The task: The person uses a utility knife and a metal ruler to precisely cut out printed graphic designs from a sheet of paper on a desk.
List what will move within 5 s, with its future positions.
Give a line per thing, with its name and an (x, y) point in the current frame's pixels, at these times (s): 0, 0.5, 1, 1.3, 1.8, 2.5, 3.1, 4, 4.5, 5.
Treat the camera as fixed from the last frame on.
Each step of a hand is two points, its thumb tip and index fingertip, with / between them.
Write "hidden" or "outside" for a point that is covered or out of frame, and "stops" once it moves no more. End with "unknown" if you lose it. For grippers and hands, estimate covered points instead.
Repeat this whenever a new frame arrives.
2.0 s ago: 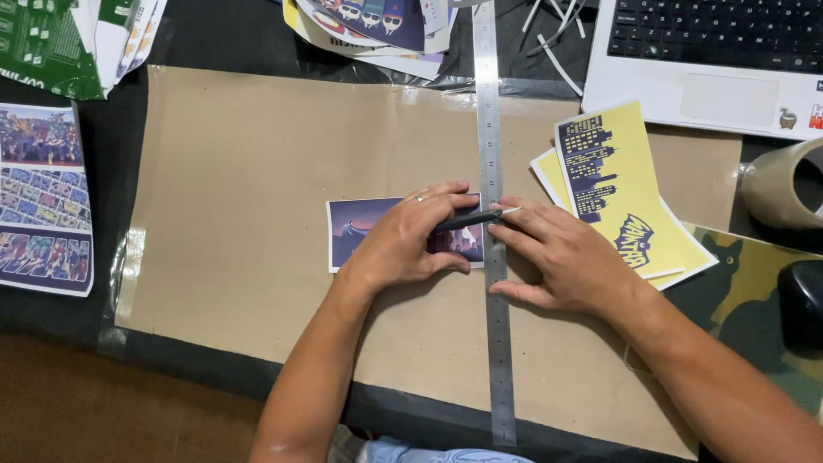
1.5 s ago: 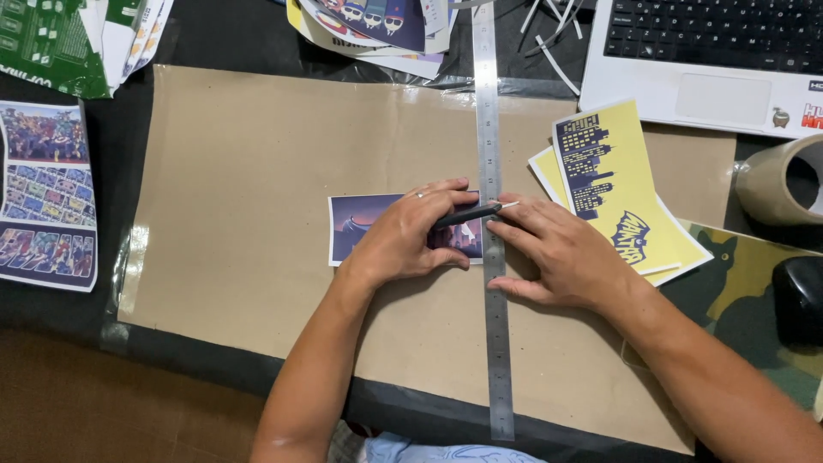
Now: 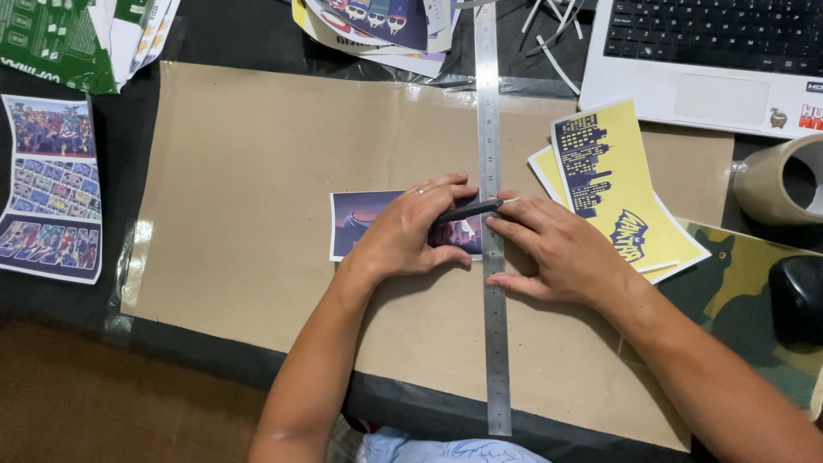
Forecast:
black and red utility knife: (464, 212) (453, 202) (473, 217) (476, 214) (477, 216) (478, 231) (480, 283) (464, 163) (452, 158) (489, 189)
long metal ruler: (491, 201) (496, 208) (500, 211) (502, 210) (501, 210) (499, 209) (498, 213) (502, 214) (504, 211) (513, 176)
purple Batman cityscape print: (404, 226) (406, 225) (406, 225) (406, 225) (406, 225) (406, 225) (406, 225) (406, 223) (402, 231) (439, 277)
left hand: (474, 272)/(450, 223) (451, 226)/(448, 209) (466, 245)/(462, 221) (473, 249)/(469, 232) (482, 253)/(473, 229) (503, 272)/(473, 244) (483, 324)/(477, 292) (476, 217)/(444, 185) (445, 218)/(426, 194) (476, 266)/(447, 235)
right hand: (492, 281)/(489, 226) (488, 281)/(486, 227) (491, 281)/(489, 223) (491, 281)/(490, 223) (494, 282)/(488, 223) (494, 280)/(487, 223) (489, 283)/(487, 222) (490, 285)/(486, 221) (495, 285)/(493, 223) (525, 260)/(511, 255)

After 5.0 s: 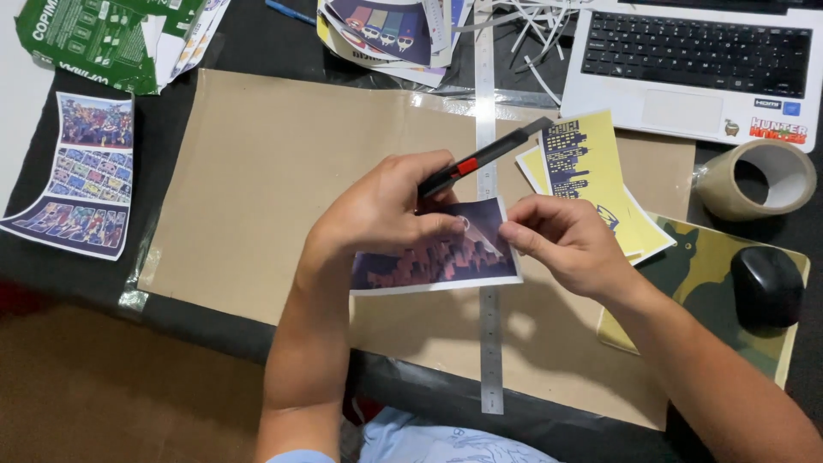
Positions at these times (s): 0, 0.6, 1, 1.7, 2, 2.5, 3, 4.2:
black and red utility knife: (473, 162) (548, 170) (559, 164) (576, 160) (538, 106) (487, 66) (431, 55) (581, 151)
purple Batman cityscape print: (431, 252) (461, 275) (479, 277) (505, 278) (504, 250) (504, 208) (495, 203) (486, 257)
left hand: (461, 230)/(437, 201) (524, 262)/(489, 224) (536, 269)/(499, 224) (561, 281)/(521, 231) (551, 216)/(544, 158) (545, 168)/(509, 143) (521, 143)/(447, 146) (567, 245)/(554, 201)
right hand: (505, 232)/(494, 229) (539, 273)/(523, 264) (542, 279)/(524, 266) (543, 260)/(554, 242) (567, 245)/(565, 232) (566, 226)/(572, 213) (596, 212)/(598, 221) (576, 250)/(575, 238)

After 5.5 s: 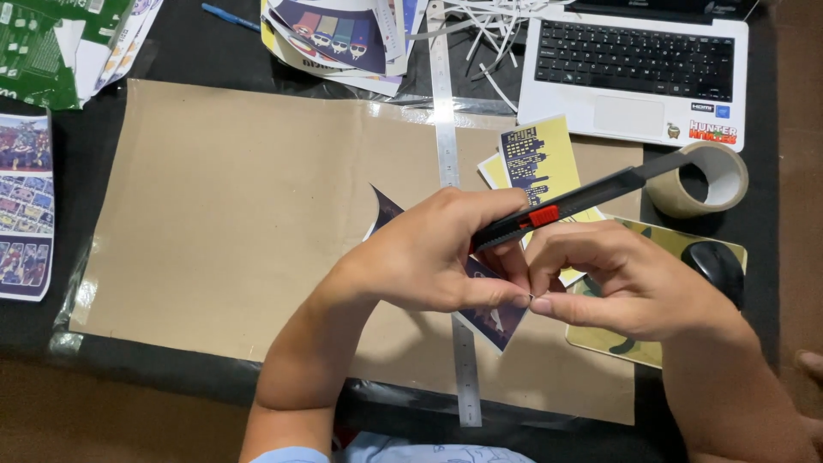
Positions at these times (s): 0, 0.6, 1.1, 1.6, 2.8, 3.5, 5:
black and red utility knife: (566, 206) (556, 199) (553, 188) (538, 174) (520, 155) (516, 150) (428, 241)
long metal ruler: (449, 176) (449, 176) (449, 176) (449, 176) (449, 176) (449, 176) (446, 233)
purple Batman cityscape print: (457, 277) (446, 274) (448, 275) (446, 274) (441, 270) (436, 267) (353, 256)
left hand: (526, 304)/(501, 257) (519, 295)/(495, 251) (531, 296)/(500, 248) (525, 281)/(510, 234) (512, 256)/(482, 219) (510, 249)/(478, 214) (417, 264)/(411, 238)
right hand: (531, 305)/(542, 304) (529, 301)/(535, 295) (534, 294)/(540, 295) (540, 286)/(531, 283) (523, 261)/(527, 264) (523, 255)/(520, 259) (469, 435)/(467, 412)

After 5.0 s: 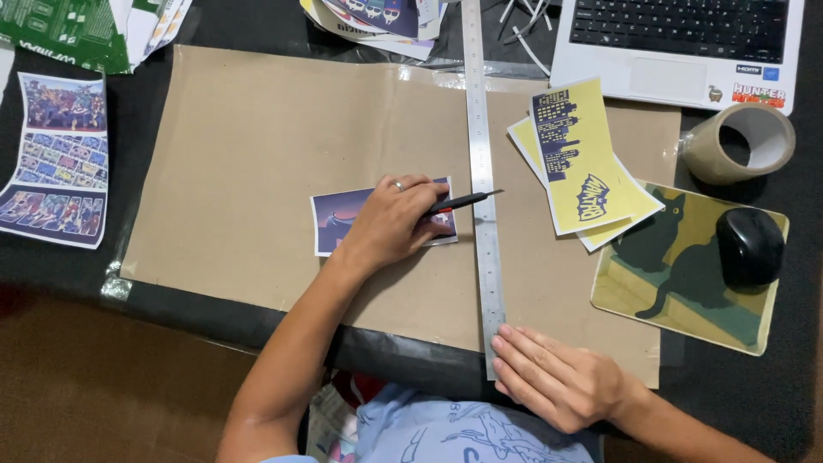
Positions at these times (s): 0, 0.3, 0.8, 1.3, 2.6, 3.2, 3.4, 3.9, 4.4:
black and red utility knife: (457, 203) (457, 198) (468, 189) (465, 190) (461, 189) (447, 178) (454, 182) (456, 191) (457, 190)
long metal ruler: (481, 174) (477, 168) (470, 163) (474, 155) (476, 146) (475, 136) (476, 137) (479, 142) (481, 144)
purple Batman cityscape print: (382, 216) (381, 211) (394, 211) (396, 213) (396, 211) stops
left hand: (445, 226)/(439, 199) (442, 228)/(448, 202) (461, 220)/(454, 199) (462, 226)/(457, 192) (462, 217)/(456, 191) (443, 206)/(440, 212) (454, 220)/(445, 189) stops
right hand: (493, 382)/(492, 360) (486, 378)/(486, 354) (484, 362)/(480, 342) (478, 261)/(474, 213) (478, 264)/(469, 207) stops

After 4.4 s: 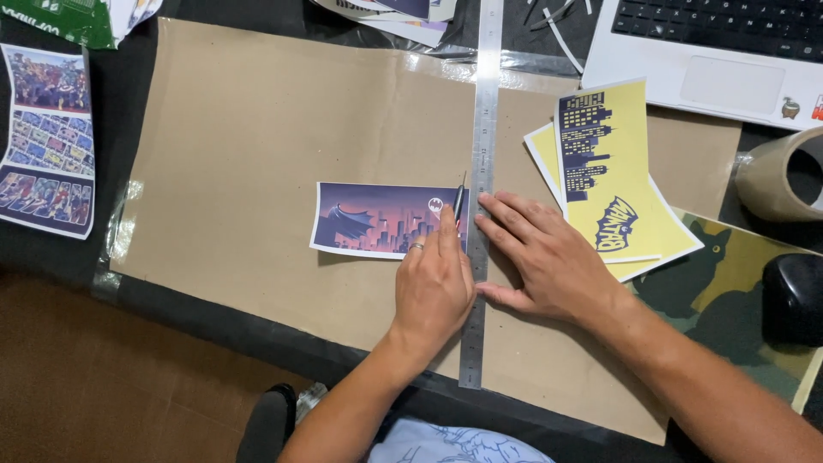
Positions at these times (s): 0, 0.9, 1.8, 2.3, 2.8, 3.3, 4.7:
black and red utility knife: (459, 208) (466, 223) (465, 288) (464, 291) (435, 292) (320, 160) (263, 169)
long metal ruler: (482, 174) (481, 171) (482, 178) (483, 180) (482, 177) (493, 182) (488, 156)
purple Batman cityscape print: (390, 220) (390, 220) (390, 220) (390, 220) (390, 220) (397, 224) (385, 193)
left hand: (453, 247)/(448, 208) (466, 270)/(456, 227) (468, 342)/(461, 291) (470, 346)/(461, 295) (427, 333)/(424, 293) (378, 215)/(320, 201) (322, 187)/(292, 201)
right hand: (476, 291)/(470, 221) (478, 291)/(469, 219) (475, 291)/(477, 215) (475, 291)/(478, 215) (478, 291)/(477, 215) (483, 290)/(488, 226) outside

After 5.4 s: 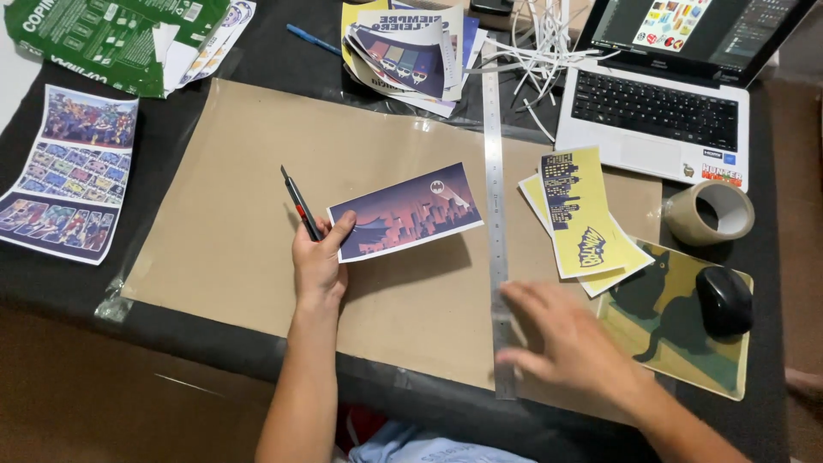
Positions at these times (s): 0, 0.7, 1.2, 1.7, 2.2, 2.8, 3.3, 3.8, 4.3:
black and red utility knife: (300, 206) (331, 261) (452, 230) (468, 224) (470, 221) (470, 214) stops
long metal ruler: (495, 195) (504, 247) (492, 251) (484, 232) (485, 224) (486, 216) stops
purple Batman cityscape print: (405, 212) (416, 247) (439, 263) (443, 260) (445, 257) (446, 249) (447, 246) stops
left hand: (349, 216)/(321, 233) (383, 279)/(358, 293) (454, 298)/(449, 225) (460, 309)/(460, 224) (464, 307)/(464, 223) (468, 293)/(466, 214) (471, 290)/(466, 216) stops
right hand: (495, 360)/(499, 286) outside/(515, 446) outside/(485, 455) (475, 441)/(472, 417) (492, 334)/(487, 274) (478, 308)/(475, 228) stops

